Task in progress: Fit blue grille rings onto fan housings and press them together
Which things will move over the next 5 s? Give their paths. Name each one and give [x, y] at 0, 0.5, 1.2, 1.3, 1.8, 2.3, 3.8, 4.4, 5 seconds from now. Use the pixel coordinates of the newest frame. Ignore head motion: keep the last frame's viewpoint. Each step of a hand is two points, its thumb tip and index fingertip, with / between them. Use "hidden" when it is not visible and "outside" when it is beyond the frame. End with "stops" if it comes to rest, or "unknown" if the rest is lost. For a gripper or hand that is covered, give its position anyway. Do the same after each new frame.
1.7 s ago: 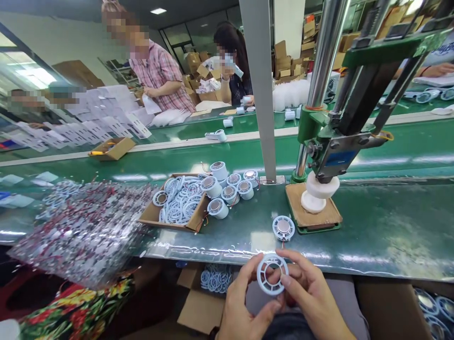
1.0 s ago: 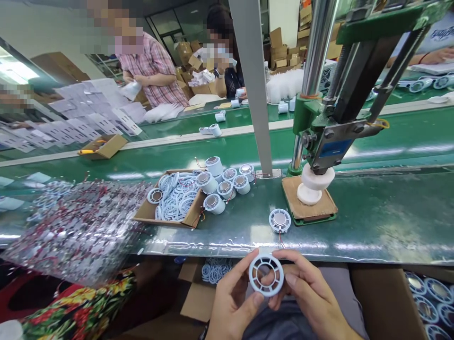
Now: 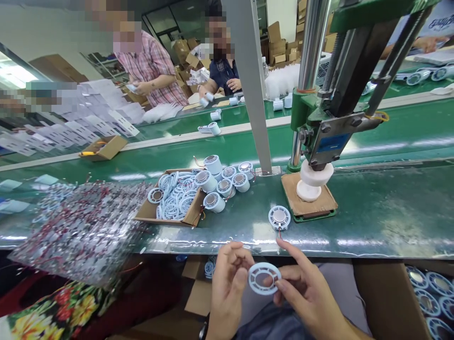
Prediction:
blue grille ring: [264, 278] [260, 276] [264, 268] [263, 266] [264, 268] [264, 275] [268, 289] [264, 253] [280, 228]
blue fan housing with wires: [279, 218] [279, 218] [279, 218] [279, 218] [279, 218] [279, 218] [279, 218] [279, 218] [281, 235]
left hand: [242, 263]/[243, 250] [263, 270]/[262, 282] [265, 282]/[253, 249] [265, 285]/[253, 248] [260, 288]/[257, 248] [264, 304]/[253, 256] [280, 339]/[260, 273] [275, 265]/[262, 235] [291, 234]/[281, 216]
right hand: [274, 279]/[269, 243] [273, 284]/[273, 254] [273, 269]/[260, 247] [276, 271]/[263, 243] [281, 268]/[263, 246] [281, 274]/[264, 251] [278, 323]/[272, 258] [283, 244]/[276, 221] [288, 240]/[285, 208]

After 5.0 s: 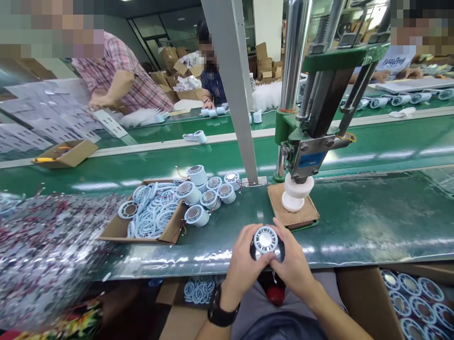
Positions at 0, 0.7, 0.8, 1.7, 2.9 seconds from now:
blue grille ring: [266, 240] [267, 245] [267, 245] [273, 258] [275, 265]
blue fan housing with wires: [267, 247] [267, 249] [267, 249] [268, 266] [275, 271]
left hand: [276, 246]/[266, 227] [271, 256]/[268, 231] [270, 258]/[268, 231] [289, 275]/[274, 246] [255, 253]/[277, 249]
right hand: [274, 251]/[270, 219] [273, 255]/[274, 221] [275, 256]/[273, 221] [271, 281]/[263, 239] [268, 286]/[267, 245]

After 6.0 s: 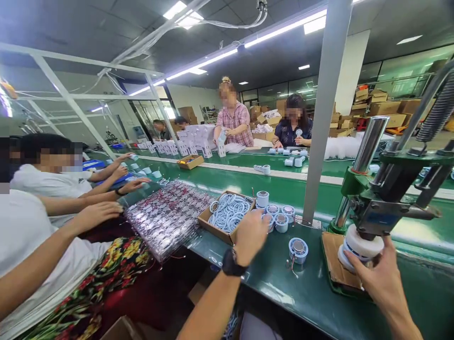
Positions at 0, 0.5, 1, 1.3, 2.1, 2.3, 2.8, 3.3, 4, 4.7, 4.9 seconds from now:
blue grille ring: [358, 248] [397, 267] outside stops
blue fan housing with wires: [354, 257] [392, 275] outside stops
blue grille ring: hidden hidden [292, 287] [287, 285] [268, 260] [269, 260] [269, 276] [294, 300] [295, 299] [288, 298] [290, 299]
blue fan housing with wires: [298, 250] [298, 250] [298, 250] [298, 250] [298, 250] [298, 250] [298, 250] [298, 250] [298, 250] [307, 278] [313, 287]
blue fan housing with wires: hidden hidden [291, 202] [291, 202] [287, 211] [287, 212] [292, 227] [292, 233] stops
left hand: [267, 218]/[263, 214] [231, 207]/[228, 205] [278, 279]/[280, 261] [280, 293]/[283, 265] [269, 269]/[267, 253] [270, 273]/[269, 250] [265, 285]/[265, 257] [291, 329]/[280, 271] [302, 330]/[289, 285] [295, 330]/[281, 284] [298, 331]/[283, 285]

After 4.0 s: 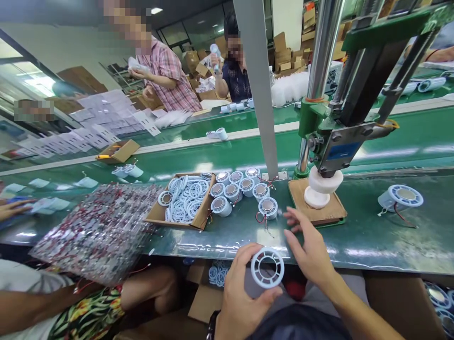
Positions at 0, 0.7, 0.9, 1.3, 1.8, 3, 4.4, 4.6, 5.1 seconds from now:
blue grille ring: [267, 267] [261, 268] [263, 268] [265, 266] [286, 242] [301, 186] [323, 182] [323, 182] [338, 186]
blue fan housing with wires: [267, 208] [281, 230] [287, 236] [288, 237] [286, 250] [299, 193] [321, 194] [321, 194] [334, 194]
blue fan housing with wires: [262, 192] [262, 192] [262, 192] [262, 192] [262, 192] [262, 192] [277, 223] [276, 218] [276, 215]
press lever with red knob: [404, 74] [404, 74] [404, 74] [404, 74] [404, 74] outside outside [410, 65] [410, 65]
left hand: [280, 289]/[261, 250] [274, 291]/[255, 252] [277, 290]/[257, 251] [280, 290]/[260, 250] [293, 254]/[280, 232] [310, 195]/[300, 179] [281, 221]/[290, 227] [262, 225]/[274, 226] [196, 186]/[190, 180]
right hand: [282, 233]/[277, 214] [289, 239]/[274, 229] [298, 245]/[281, 237] [289, 245]/[283, 231] [295, 253]/[292, 223] unknown

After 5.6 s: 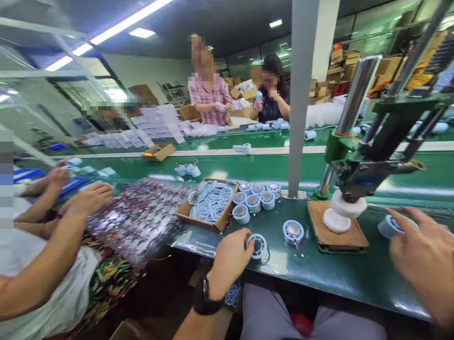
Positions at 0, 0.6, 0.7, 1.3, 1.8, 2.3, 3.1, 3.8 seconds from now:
blue grille ring: [256, 246] [272, 254] [272, 255] [300, 263] [312, 286] [317, 285] [315, 280] [316, 281]
blue fan housing with wires: [293, 232] [303, 251] [309, 259] [299, 271] [311, 289] stops
left hand: [246, 234]/[249, 231] [271, 266]/[275, 240] [270, 263]/[274, 239] [300, 271]/[289, 237] [317, 305]/[292, 268] [330, 307]/[296, 268] [321, 297]/[305, 257] [316, 299]/[311, 259]

